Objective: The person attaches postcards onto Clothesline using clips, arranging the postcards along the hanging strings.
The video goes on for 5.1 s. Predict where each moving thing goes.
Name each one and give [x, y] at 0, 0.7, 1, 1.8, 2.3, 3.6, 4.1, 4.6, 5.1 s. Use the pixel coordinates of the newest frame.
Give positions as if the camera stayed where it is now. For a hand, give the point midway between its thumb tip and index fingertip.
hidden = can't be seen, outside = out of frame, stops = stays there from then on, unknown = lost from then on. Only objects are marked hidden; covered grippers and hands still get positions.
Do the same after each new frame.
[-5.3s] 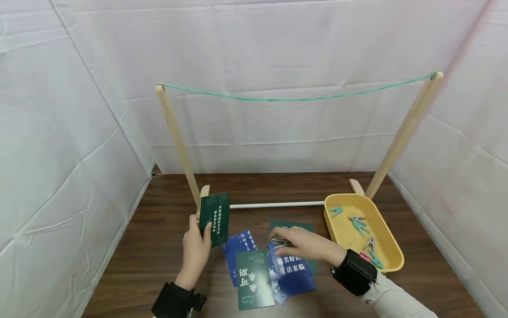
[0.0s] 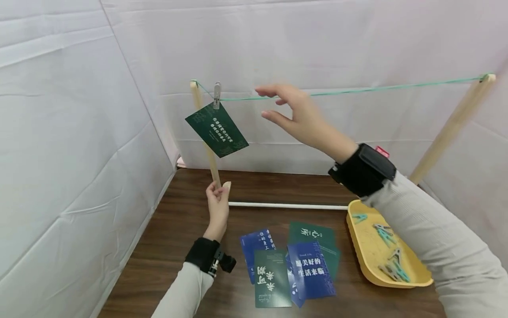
light blue clothespin: [386, 237] [386, 237] [386, 237] [386, 237] [386, 237] hidden hidden [376, 226] [361, 209]
left hand: [225, 183] [261, 205] [271, 217] [276, 240] [270, 246] [264, 254] [271, 257] [276, 258] [276, 261]
right hand: [261, 104] [325, 151] [357, 169] [391, 185] [383, 194] unknown

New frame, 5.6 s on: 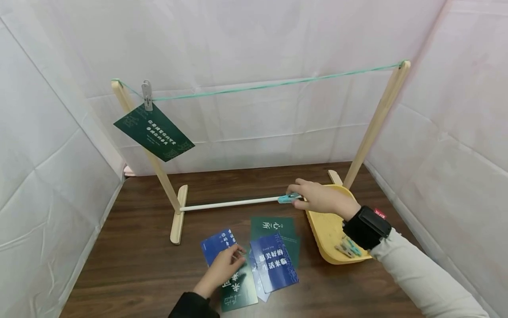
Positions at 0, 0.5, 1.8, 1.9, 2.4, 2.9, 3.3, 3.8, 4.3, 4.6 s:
blue postcard with two lines of large white text: [275, 262] [275, 262] [274, 261] [275, 261] [266, 251] [262, 241] [257, 226] [227, 189] [200, 158] [198, 143]
light blue clothespin: [288, 199] [284, 194] [305, 208] [305, 208] [300, 208] [297, 209] [294, 206] [270, 191] [242, 177] [231, 167]
left hand: [249, 253] [265, 235] [273, 238] [272, 239] [263, 228] [258, 228] [250, 216] [219, 186] [189, 154] [187, 140]
right hand: [291, 198] [288, 197] [303, 206] [303, 207] [299, 207] [295, 207] [294, 201] [269, 189] [244, 176] [232, 164]

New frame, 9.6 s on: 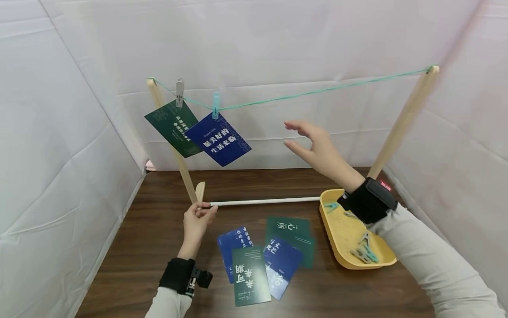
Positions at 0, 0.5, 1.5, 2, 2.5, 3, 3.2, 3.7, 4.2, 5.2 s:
gray-brown clothespin: [365, 238] [365, 238] [365, 238] [365, 238] [365, 238] [365, 238] [365, 238] hidden hidden [358, 231]
left hand: [218, 204] [223, 219] [236, 233] [243, 243] [249, 249] [248, 250] [248, 251] [248, 252] [249, 252] [254, 254]
right hand: [287, 134] [321, 160] [350, 191] [355, 205] [362, 223] [360, 228] [361, 226] [364, 232] [363, 238] [355, 227]

